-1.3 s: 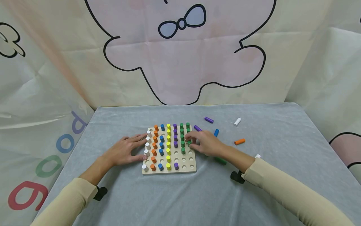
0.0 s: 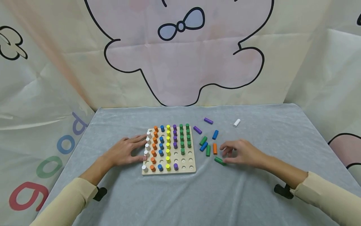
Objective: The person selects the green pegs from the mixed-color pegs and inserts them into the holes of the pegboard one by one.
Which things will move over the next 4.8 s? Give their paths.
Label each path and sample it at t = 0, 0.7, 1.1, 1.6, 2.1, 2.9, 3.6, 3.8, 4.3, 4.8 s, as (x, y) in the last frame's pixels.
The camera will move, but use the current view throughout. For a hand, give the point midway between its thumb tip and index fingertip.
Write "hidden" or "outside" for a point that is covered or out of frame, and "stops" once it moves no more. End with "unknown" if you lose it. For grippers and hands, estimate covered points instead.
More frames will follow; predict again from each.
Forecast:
green peg: (220, 161) (220, 161) (220, 159) (216, 156) (210, 155) (196, 149) (190, 150) stops
right hand: (224, 157) (224, 163) (225, 160) (219, 154) (210, 154) (197, 147) (190, 149) (190, 149) (190, 150) (204, 144)

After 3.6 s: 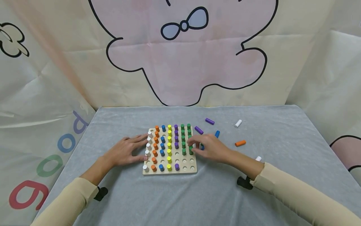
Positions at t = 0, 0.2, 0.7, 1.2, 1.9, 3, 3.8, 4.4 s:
green peg: (209, 151) (209, 151) (209, 151) (209, 151) (209, 151) (206, 151) (203, 154) (195, 156)
right hand: (191, 149) (191, 149) (192, 151) (206, 145) (211, 148) (209, 149) (203, 152) (196, 155)

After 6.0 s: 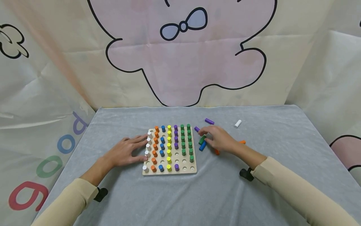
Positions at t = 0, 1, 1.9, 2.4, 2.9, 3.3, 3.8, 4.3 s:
green peg: (202, 139) (203, 138) (207, 137) (206, 141) (203, 151) (196, 159) (193, 165) (193, 166)
right hand: (204, 138) (208, 138) (209, 136) (207, 140) (203, 150) (197, 158) (192, 163) (191, 165)

